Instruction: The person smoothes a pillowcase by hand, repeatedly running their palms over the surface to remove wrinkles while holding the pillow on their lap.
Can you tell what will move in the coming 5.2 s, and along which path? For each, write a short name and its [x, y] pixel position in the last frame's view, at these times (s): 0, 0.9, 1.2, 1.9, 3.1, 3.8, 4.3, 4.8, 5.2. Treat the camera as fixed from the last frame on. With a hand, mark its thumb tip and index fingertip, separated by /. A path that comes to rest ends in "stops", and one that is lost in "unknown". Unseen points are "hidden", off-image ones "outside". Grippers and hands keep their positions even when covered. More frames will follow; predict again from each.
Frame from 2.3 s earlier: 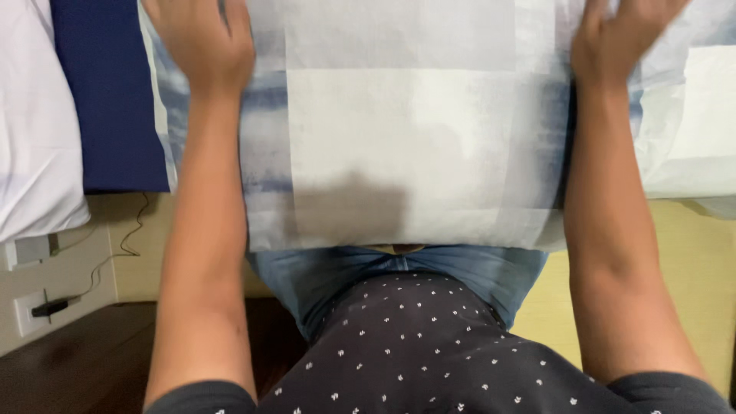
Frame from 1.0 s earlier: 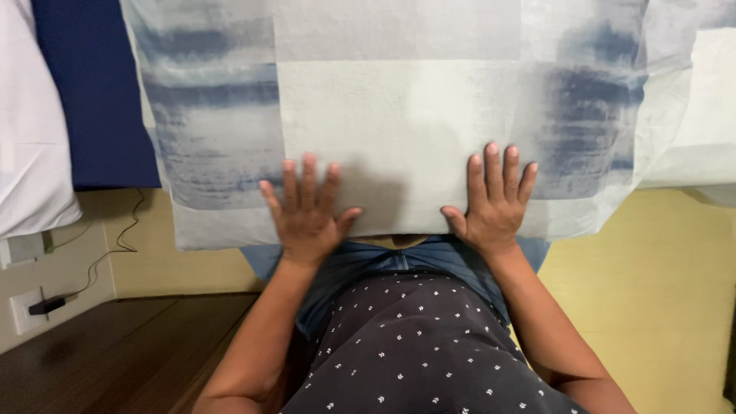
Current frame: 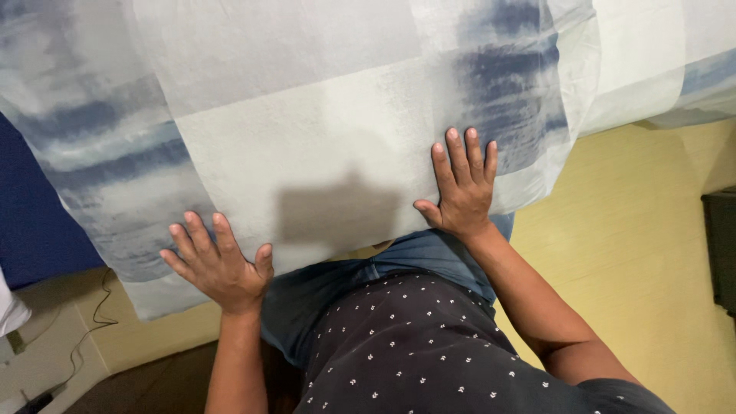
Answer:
pillow in a blue, grey and white checked pillowcase: [316, 115] [316, 115] [316, 115] [316, 115] [316, 115] [320, 123] [294, 79] [300, 71] [296, 91]
left hand: [273, 254]/[219, 217] [274, 252]/[220, 219] [274, 253]/[219, 219] [274, 251]/[221, 218] [100, 312]/[112, 292] [107, 317]/[117, 270] outside unknown
right hand: [412, 211]/[434, 150] [413, 212]/[435, 151] [413, 212]/[435, 151] [412, 212]/[435, 151] [558, 181]/[595, 171] [560, 172]/[548, 153] unknown

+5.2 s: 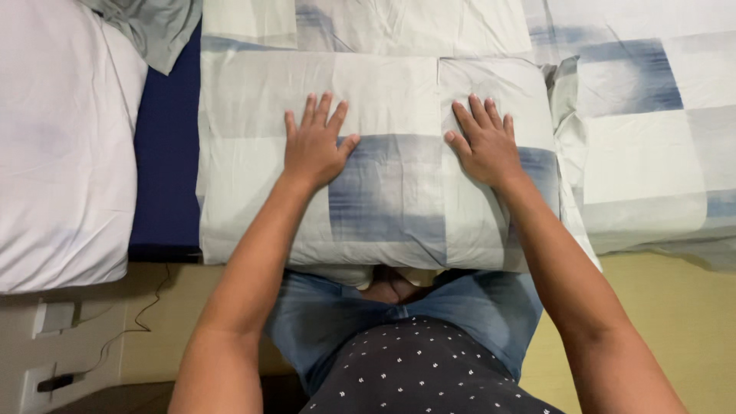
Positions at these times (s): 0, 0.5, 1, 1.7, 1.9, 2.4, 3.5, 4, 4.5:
pillow in a blue, grey and white checked pillowcase: [385, 159] [385, 159] [385, 159] [385, 159] [385, 159] [385, 159] [407, 175] [368, 177] [354, 198]
left hand: [361, 145]/[348, 112] [409, 211]/[403, 172] [439, 248]/[438, 202] [456, 258]/[463, 219] [329, 182]/[310, 133] [212, 202]/[193, 185] unknown
right hand: [448, 140]/[454, 111] [379, 161]/[377, 122] [415, 96]/[428, 71] [436, 118]/[448, 83] [456, 189]/[471, 141] [557, 221]/[581, 200] outside [630, 228]/[644, 216] [593, 225]/[577, 202]

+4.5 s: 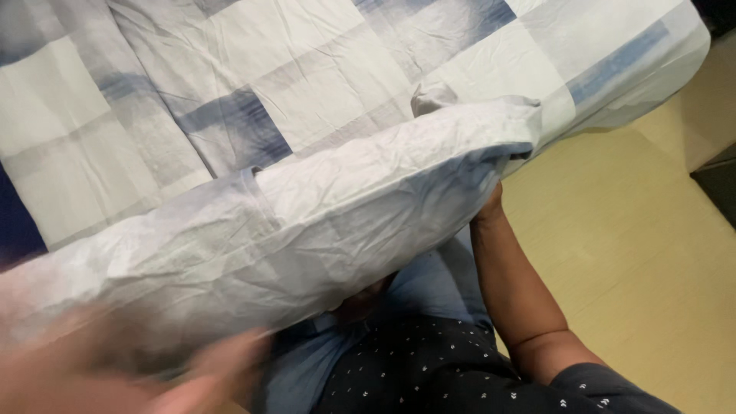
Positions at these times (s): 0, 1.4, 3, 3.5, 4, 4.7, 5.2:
pillow in a blue, grey and white checked pillowcase: [270, 236] [266, 256] [319, 210] [324, 214] [284, 203] [210, 250] [199, 234]
left hand: [374, 295]/[266, 236] [438, 111]/[394, 162] unknown
right hand: [491, 151]/[469, 137] [474, 201]/[461, 197] [411, 195]/[403, 191] [428, 172]/[410, 180] [425, 176]/[421, 177] [412, 244]/[408, 150] [480, 187]/[443, 149]

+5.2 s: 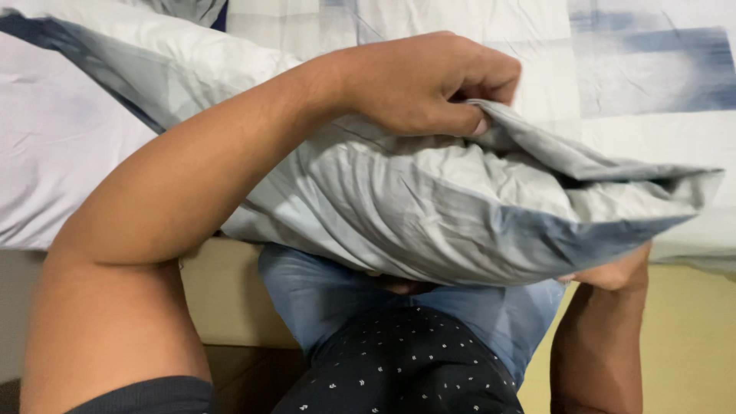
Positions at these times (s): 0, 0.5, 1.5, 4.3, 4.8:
pillow in a blue, grey and white checked pillowcase: [345, 167] [332, 171] [312, 202] [411, 147] [418, 139]
left hand: [482, 137]/[481, 122] [450, 245]/[515, 205] [429, 223]/[473, 221] [275, 88]/[252, 71] [393, 119]/[375, 88]
right hand: [613, 246]/[578, 194] [596, 272]/[618, 244] [593, 295]/[573, 256] unknown

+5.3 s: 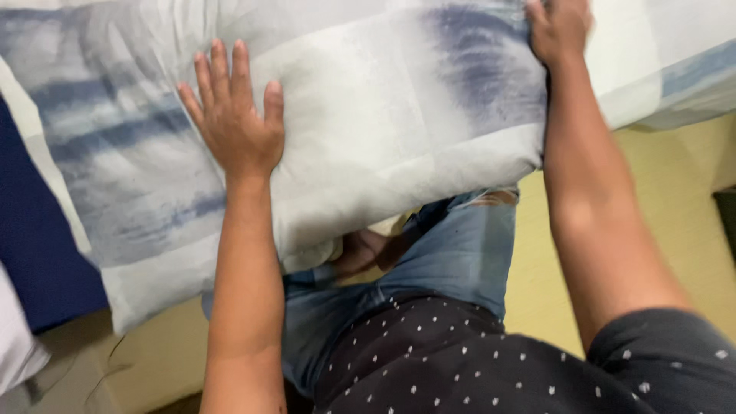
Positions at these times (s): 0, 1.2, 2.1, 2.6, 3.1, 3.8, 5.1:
pillow in a blue, grey and white checked pillowcase: [322, 115] [310, 114] [206, 131] [297, 160] [292, 174] [293, 156] [203, 61]
left hand: [274, 93]/[241, 55] [93, 283]/[106, 286] outside [83, 361]/[73, 370] [212, 207]/[184, 173] [240, 49]/[211, 16] outside
right hand: [544, 6]/outside [608, 165]/[587, 178] [699, 91]/outside [568, 175]/[565, 159] [578, 148]/[593, 133] [308, 54]/[305, 8] outside

